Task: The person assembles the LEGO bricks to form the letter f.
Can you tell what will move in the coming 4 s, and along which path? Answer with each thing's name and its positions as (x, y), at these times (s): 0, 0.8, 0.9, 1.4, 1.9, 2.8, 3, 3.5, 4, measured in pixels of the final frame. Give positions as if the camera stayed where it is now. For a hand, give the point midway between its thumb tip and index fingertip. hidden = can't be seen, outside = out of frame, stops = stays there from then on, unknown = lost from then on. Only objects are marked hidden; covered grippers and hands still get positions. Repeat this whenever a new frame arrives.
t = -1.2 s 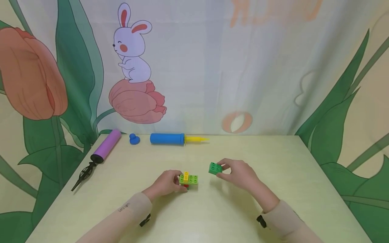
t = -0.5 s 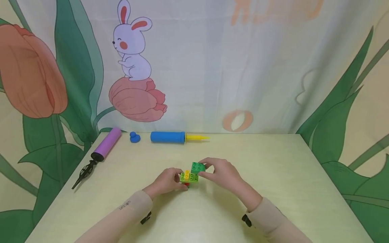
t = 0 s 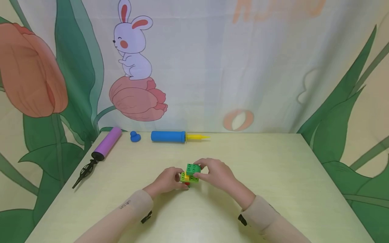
dark green LEGO brick: (193, 169) (191, 171) (191, 171) (192, 172) (192, 172) (191, 172) (191, 172) (192, 171) (197, 160)
multicolored LEGO brick stack: (188, 179) (187, 180) (187, 180) (188, 181) (187, 181) (187, 181) (187, 181) (188, 180) (193, 172)
right hand: (194, 167) (192, 169) (192, 169) (192, 169) (192, 170) (192, 170) (193, 170) (193, 168) (199, 158)

